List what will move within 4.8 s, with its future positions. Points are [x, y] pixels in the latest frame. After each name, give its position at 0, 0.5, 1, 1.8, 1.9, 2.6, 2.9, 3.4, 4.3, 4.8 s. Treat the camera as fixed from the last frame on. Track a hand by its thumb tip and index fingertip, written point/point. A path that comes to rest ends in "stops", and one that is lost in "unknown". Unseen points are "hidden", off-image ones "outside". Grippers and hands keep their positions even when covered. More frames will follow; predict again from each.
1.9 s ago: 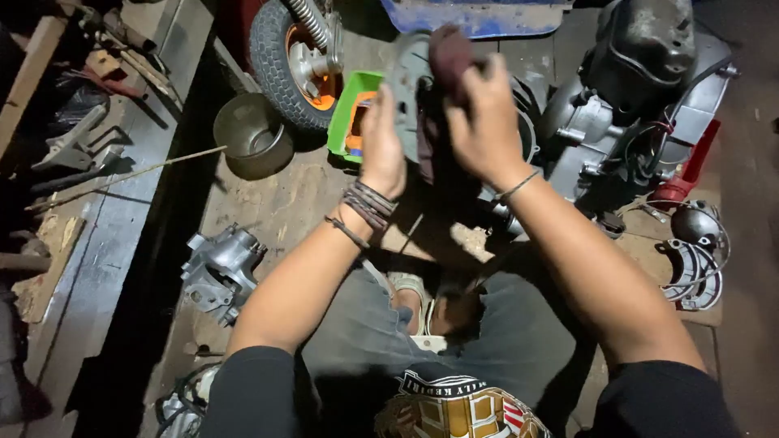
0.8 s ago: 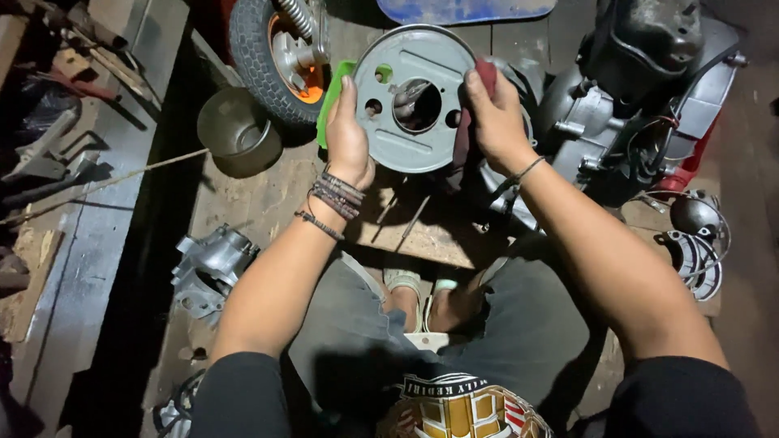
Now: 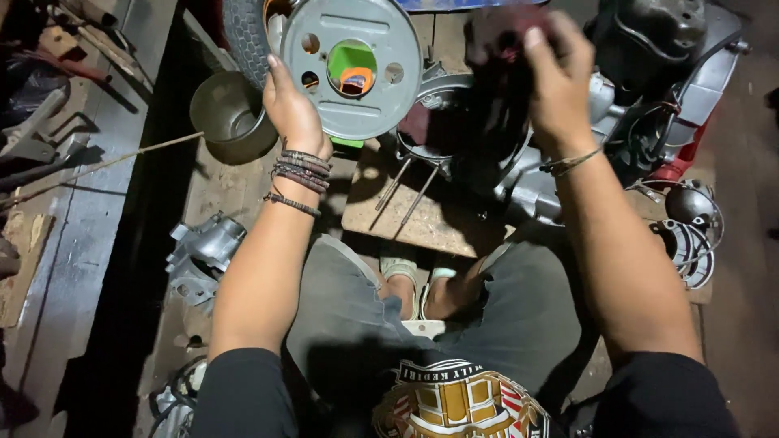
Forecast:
round gray metal backing plate: [352, 66] [369, 68] [448, 90] [462, 113] [461, 111] [486, 125] [486, 125] [486, 125] hidden hidden
maroon cloth rag: [502, 63] [477, 172] [477, 172] [477, 172] [477, 172] [477, 172] [477, 172] [477, 172] hidden hidden
left hand: [267, 62]/[297, 49] [287, 60]/[315, 48] [384, 68]/[395, 68] [433, 95]/[424, 71] [440, 98]/[433, 77] [564, 180]/[577, 134] [548, 212]/[620, 164] [661, 254]/[736, 222] outside outside
right hand: [533, 40]/[533, 16] [518, 75]/[529, 53] [512, 82]/[511, 61] [506, 104]/[514, 79] [509, 110]/[507, 80] [644, 130]/[661, 83] [729, 188]/[762, 148] outside outside outside

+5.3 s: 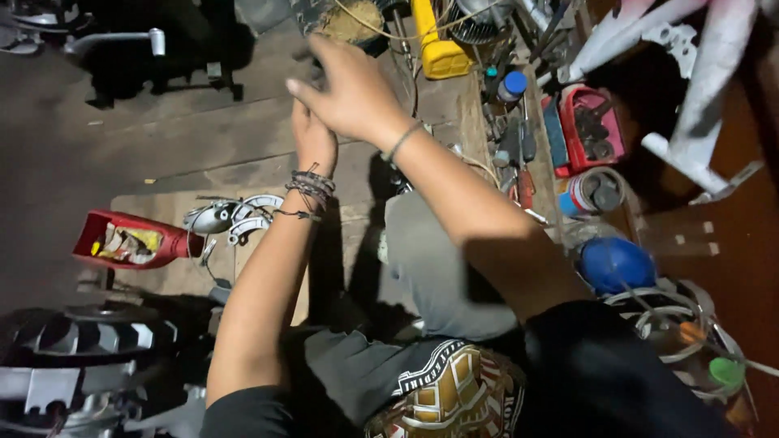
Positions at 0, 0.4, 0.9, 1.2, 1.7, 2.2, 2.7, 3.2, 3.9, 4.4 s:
left hand: [316, 100]/[323, 91] [302, 127]/[314, 117] [304, 138]/[316, 137] [319, 141]/[330, 135] [349, 157]/[346, 150] [347, 152]/[347, 155] [351, 143]/[331, 147] [368, 124]/[353, 130] [352, 130]/[350, 129] [368, 141]/[364, 143]
right hand: [299, 87]/[301, 57] [345, 123]/[344, 100] [326, 142]/[326, 122] [368, 128]/[369, 110] [369, 146]/[374, 137] [373, 138]/[368, 127] [365, 140]/[362, 129] [387, 125]/[384, 114] [372, 134]/[369, 127] [380, 144]/[376, 136]

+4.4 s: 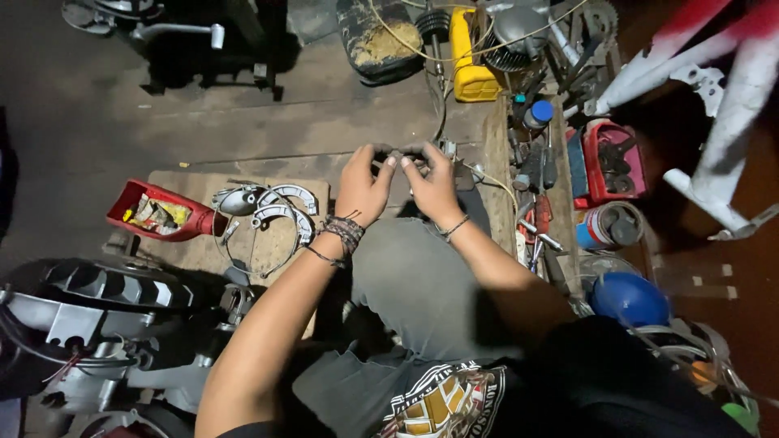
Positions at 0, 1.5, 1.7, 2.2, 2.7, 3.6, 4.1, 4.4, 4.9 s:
left hand: [394, 157]/[389, 158] [58, 290]/outside [55, 310]/outside [13, 353]/outside [28, 340]/outside [13, 351]/outside outside [36, 329]/[7, 337] outside
right hand: [405, 162]/[401, 153] [62, 269]/[17, 245] [51, 304]/outside [61, 354]/outside [53, 349]/outside [39, 289]/[3, 274] [68, 307]/[70, 302] [53, 308]/[50, 309] outside

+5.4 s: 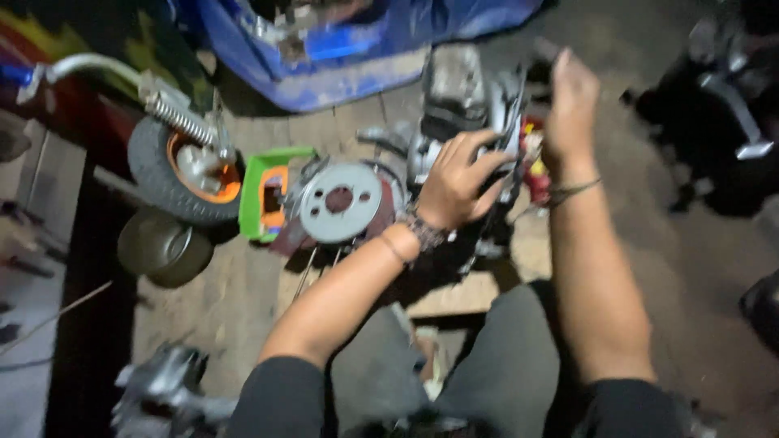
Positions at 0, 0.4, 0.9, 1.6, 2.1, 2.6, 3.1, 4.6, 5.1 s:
black engine cable: [520, 91] [518, 87] [469, 102] [429, 116] [432, 138] [422, 92] stops
left hand: [499, 177]/[510, 155] [507, 174]/[511, 144] [457, 147]/[452, 120] [430, 124]/[426, 109] [433, 136]/[437, 113] [441, 139]/[442, 111] [479, 147]/[479, 121] [506, 210]/[519, 140] [494, 197]/[512, 137]
right hand: [558, 74]/[560, 54] [532, 69]/[537, 40] [469, 68]/[463, 42] [456, 119]/[467, 105] [506, 106]/[515, 84] [523, 121]/[566, 78] [548, 115]/[549, 130] [505, 203]/[504, 203] [503, 202]/[506, 207]

